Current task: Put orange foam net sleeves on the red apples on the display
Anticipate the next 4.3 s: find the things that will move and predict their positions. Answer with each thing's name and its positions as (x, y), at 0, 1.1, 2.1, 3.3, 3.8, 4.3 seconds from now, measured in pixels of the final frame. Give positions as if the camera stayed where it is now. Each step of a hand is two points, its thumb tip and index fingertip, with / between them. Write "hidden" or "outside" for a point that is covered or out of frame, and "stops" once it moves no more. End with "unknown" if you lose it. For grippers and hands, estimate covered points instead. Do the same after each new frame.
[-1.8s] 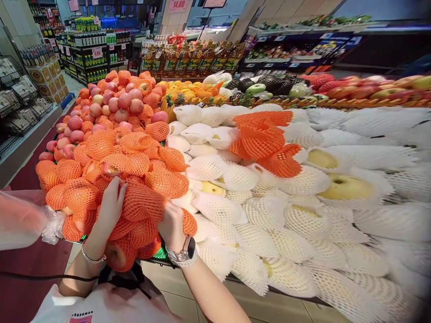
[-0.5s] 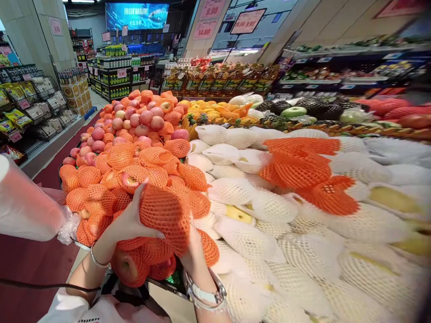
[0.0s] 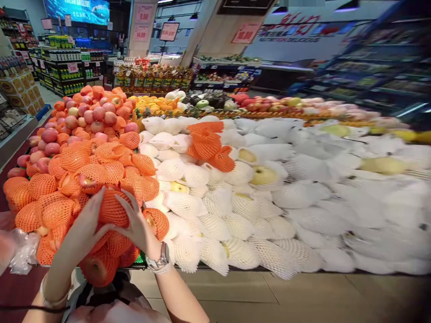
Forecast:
orange foam net sleeve: (222, 161) (225, 161) (165, 224) outside outside (20, 164)
left hand: (108, 217)/(100, 185) (117, 215)/(115, 194) (109, 259)/(117, 240) outside (6, 200)/(19, 200) (19, 184)/(35, 180)
right hand: (108, 225)/(113, 195) (224, 166)/(230, 160) (178, 220)/(177, 221) outside (0, 207)/outside (18, 174)/(25, 172)

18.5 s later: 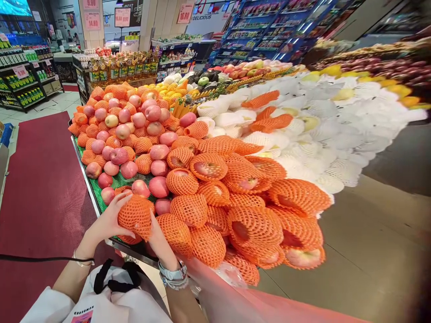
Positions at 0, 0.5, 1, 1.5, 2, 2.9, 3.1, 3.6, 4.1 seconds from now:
orange foam net sleeve: (136, 216) (137, 201) (124, 183) stops
red apple: (135, 216) (137, 201) (124, 183) stops
orange foam net sleeve: hidden hidden hidden hidden (283, 115) (110, 222) (118, 215) (112, 212) (136, 218)
red apple: hidden hidden (115, 216) (115, 216) (115, 216) (113, 215) (113, 215) (108, 212) (133, 216)
left hand: (137, 239)/(131, 195) (138, 217)/(128, 186) (126, 190)/(118, 172) (114, 192)/(110, 178) (105, 196)/(103, 185) unknown

